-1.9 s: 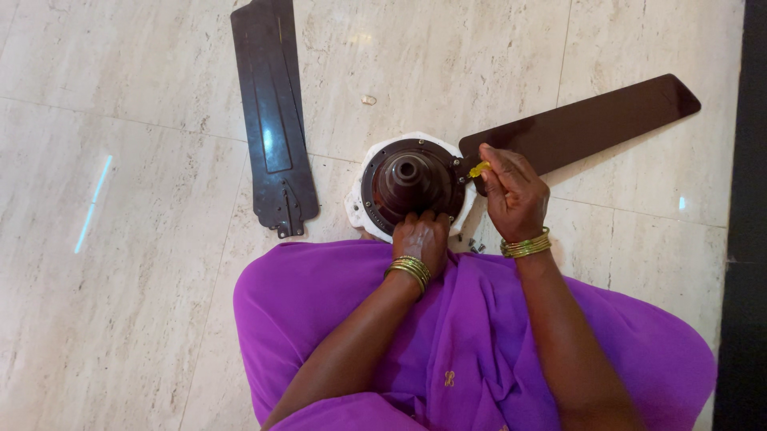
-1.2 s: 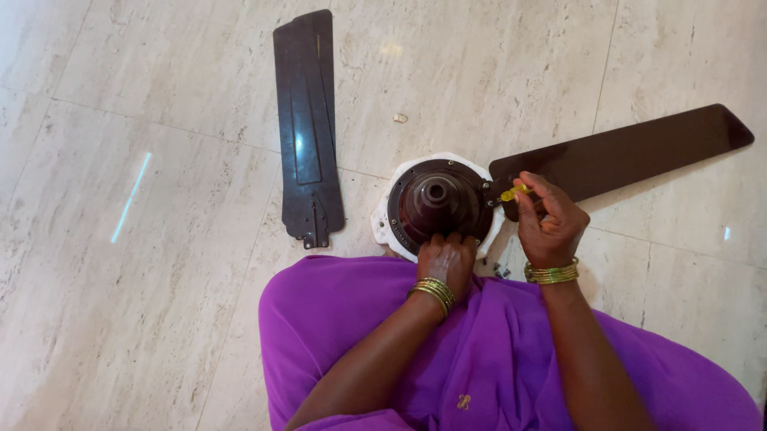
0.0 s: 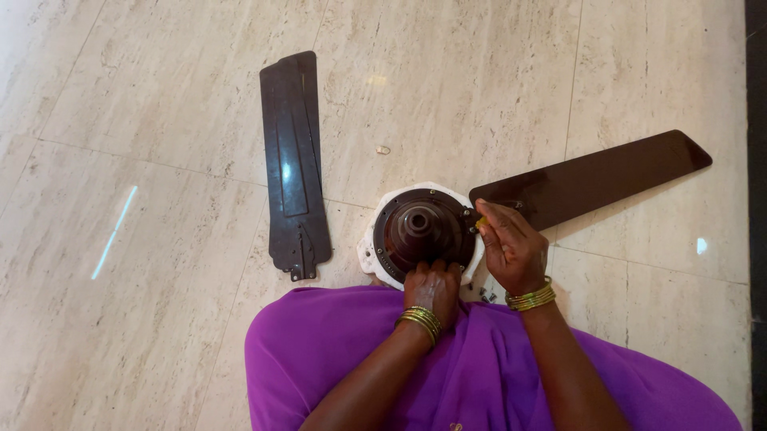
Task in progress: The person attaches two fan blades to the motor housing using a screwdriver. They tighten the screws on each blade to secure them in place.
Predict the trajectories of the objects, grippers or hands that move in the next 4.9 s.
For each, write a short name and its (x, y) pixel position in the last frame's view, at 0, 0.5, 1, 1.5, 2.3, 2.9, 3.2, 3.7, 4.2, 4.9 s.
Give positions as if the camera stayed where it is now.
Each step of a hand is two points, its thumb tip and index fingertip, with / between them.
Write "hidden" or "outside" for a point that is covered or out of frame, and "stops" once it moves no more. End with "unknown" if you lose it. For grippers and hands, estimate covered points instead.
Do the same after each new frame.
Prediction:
right hand: (483, 222)/(482, 201) (489, 222)/(487, 201) (488, 228)/(490, 209) (491, 221)/(501, 211) (483, 228)/(498, 226) (483, 225)/(497, 222) (485, 225)/(497, 220) (485, 224)/(489, 205) (492, 225)/(492, 204) (490, 225)/(491, 215)

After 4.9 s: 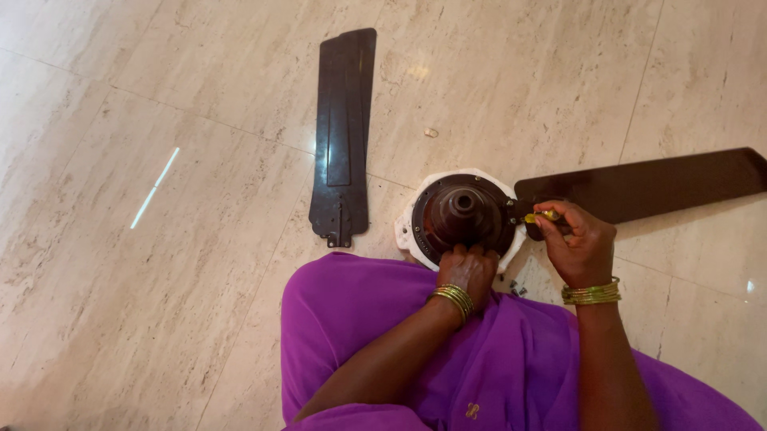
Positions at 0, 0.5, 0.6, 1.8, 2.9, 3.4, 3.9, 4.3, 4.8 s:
small yellow screwdriver: (537, 217) (533, 216) (534, 214) (539, 185) (531, 184) (524, 184) stops
right hand: (538, 215)/(541, 205) (532, 214)/(538, 206) (531, 212)/(540, 204) (546, 184)/(557, 173) (538, 181)/(544, 169) (531, 181)/(534, 162) (534, 180)/(534, 158) (524, 183)/(531, 163) (528, 183)/(537, 171)

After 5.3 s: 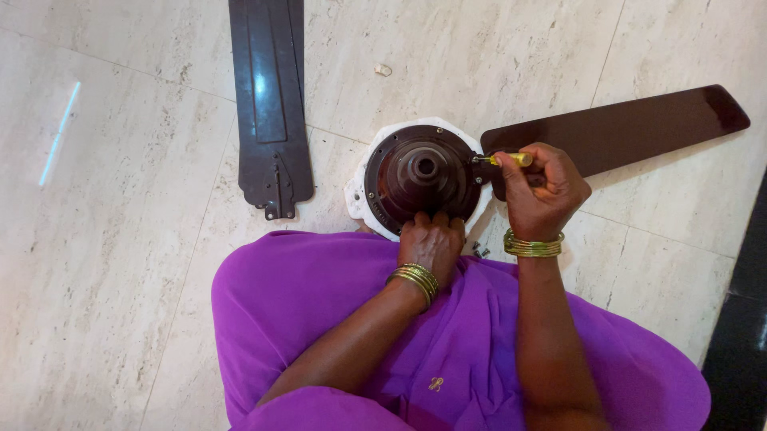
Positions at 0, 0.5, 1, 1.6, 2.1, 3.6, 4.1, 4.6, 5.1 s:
right hand: (500, 152)/(519, 150) (510, 156)/(519, 126) (508, 156)/(512, 129) (515, 154)/(524, 122) (515, 153)/(524, 131) (510, 156)/(518, 131) (507, 151)/(517, 125) (508, 153)/(519, 123) (502, 151)/(513, 135)

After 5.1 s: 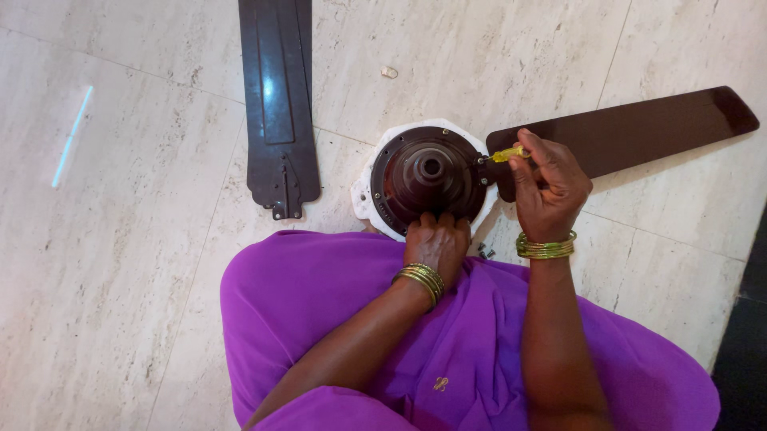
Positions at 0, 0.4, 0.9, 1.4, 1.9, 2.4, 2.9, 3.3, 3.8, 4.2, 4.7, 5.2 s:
right hand: (512, 154)/(523, 137) (515, 153)/(522, 136) (516, 155)/(522, 135) (517, 154)/(523, 139) (514, 158)/(530, 154) (520, 156)/(527, 131) (516, 157)/(528, 132) (512, 159)/(522, 138) (520, 158)/(517, 130) (512, 158)/(511, 134) (506, 156)/(517, 140) (503, 150)/(518, 144)

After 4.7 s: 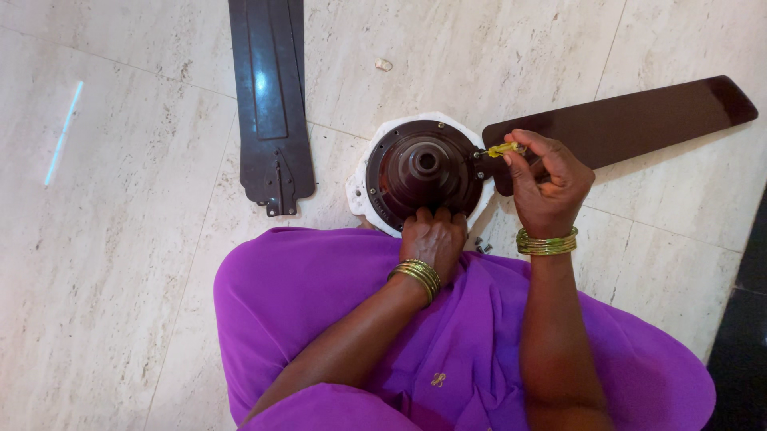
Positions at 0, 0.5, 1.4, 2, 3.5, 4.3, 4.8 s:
right hand: (505, 151)/(516, 134) (501, 144)/(517, 139) (506, 149)/(508, 132) (507, 143)/(524, 139) (514, 158)/(518, 122) (504, 146)/(511, 143) (494, 137)/(511, 139)

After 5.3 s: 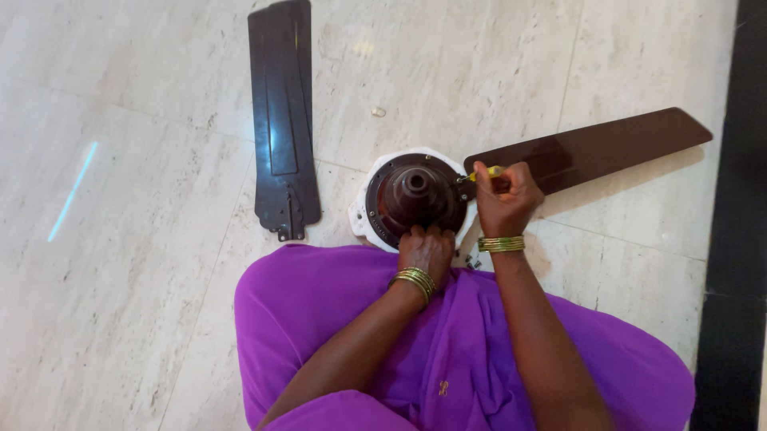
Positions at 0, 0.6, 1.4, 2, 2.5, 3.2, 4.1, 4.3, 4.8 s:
small yellow screwdriver: (482, 175) (525, 215) (481, 244) hidden hidden hidden hidden hidden (527, 249)
dark brown fan blade: (280, 127) (280, 127) (275, 117) (277, 113) (279, 114) (284, 109) (304, 116) (308, 109) (275, 101)
brown fan motor housing with one blade attached: (416, 199) (416, 199) (416, 199) (416, 199) (422, 205) (428, 194) stops
left hand: (442, 247)/(443, 244) (434, 260)/(431, 253) (314, 169)/(258, 156) (330, 176)/(262, 141) (331, 177)/(269, 144) (326, 178)/(276, 149) (310, 163)/(297, 162) (305, 149)/(294, 147) (299, 160)/(294, 160)
right hand: (478, 163)/(496, 179) (553, 198)/(549, 199) (450, 250)/(477, 238) (415, 273)/(478, 231) (413, 269)/(482, 227) (412, 257)/(490, 218) (417, 259)/(495, 216) (418, 259)/(495, 217) (496, 248)/(522, 233)

